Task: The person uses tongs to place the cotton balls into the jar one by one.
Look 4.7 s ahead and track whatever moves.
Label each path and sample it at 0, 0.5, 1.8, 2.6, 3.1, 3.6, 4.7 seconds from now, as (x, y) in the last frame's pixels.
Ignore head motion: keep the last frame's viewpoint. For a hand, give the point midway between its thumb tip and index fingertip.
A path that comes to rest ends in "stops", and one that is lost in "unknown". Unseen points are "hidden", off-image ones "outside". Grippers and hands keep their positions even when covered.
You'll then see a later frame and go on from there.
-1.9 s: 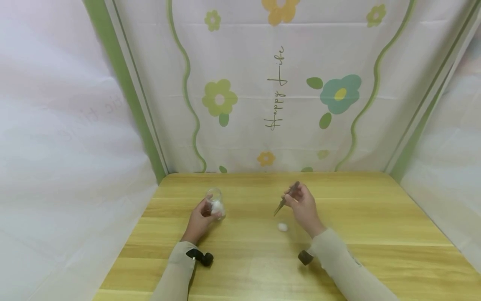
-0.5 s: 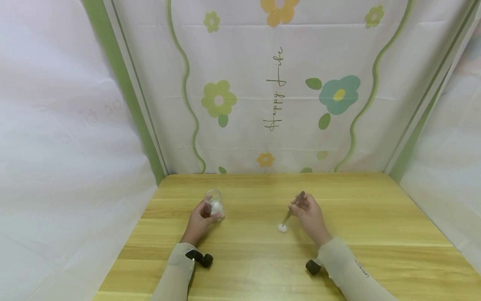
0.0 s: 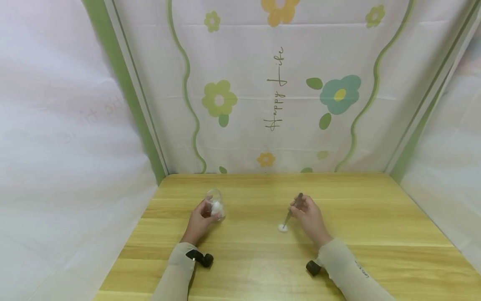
metal tweezers: (292, 210) (291, 210) (290, 200) (289, 188) (286, 182) (282, 178) (270, 171)
white cotton ball: (283, 227) (282, 228) (280, 218) (278, 206) (275, 200) (269, 195) (257, 190)
right hand: (293, 204) (291, 206) (292, 195) (291, 183) (287, 177) (283, 172) (270, 165)

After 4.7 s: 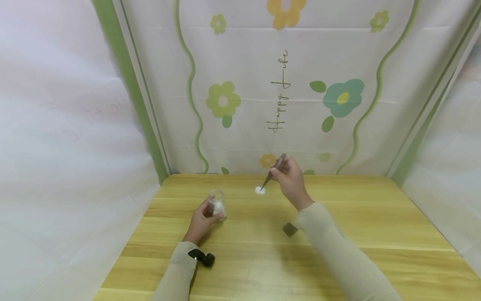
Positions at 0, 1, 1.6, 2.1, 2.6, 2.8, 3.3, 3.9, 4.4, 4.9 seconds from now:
metal tweezers: (273, 172) (259, 171) (250, 172) (242, 174) (237, 174) (235, 175) (231, 175) (227, 177) (225, 178) (223, 179)
white cotton ball: (260, 191) (247, 190) (240, 191) (232, 192) (226, 193) (224, 193) (220, 193) (217, 195) (216, 196) (215, 199)
right hand: (273, 166) (259, 165) (250, 167) (242, 169) (237, 169) (235, 169) (229, 170) (226, 171) (223, 173) (222, 174)

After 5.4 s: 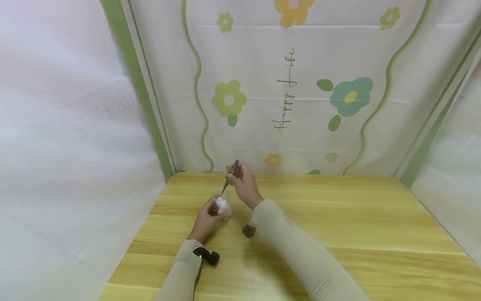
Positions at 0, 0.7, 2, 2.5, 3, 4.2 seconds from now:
metal tweezers: (229, 178) (238, 177) (256, 179) (265, 182) (277, 184) (312, 186)
right hand: (228, 172) (237, 170) (254, 172) (264, 173) (277, 174) (312, 178)

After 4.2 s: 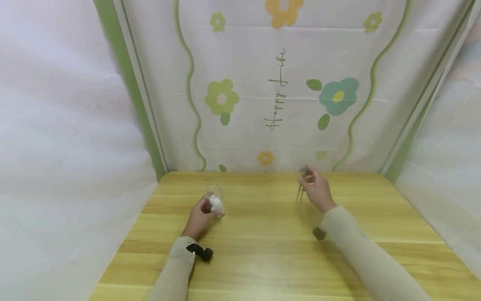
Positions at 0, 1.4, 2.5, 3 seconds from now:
metal tweezers: (303, 182) (326, 188) (322, 191) (323, 194)
right hand: (303, 174) (326, 185) (324, 194) (326, 198)

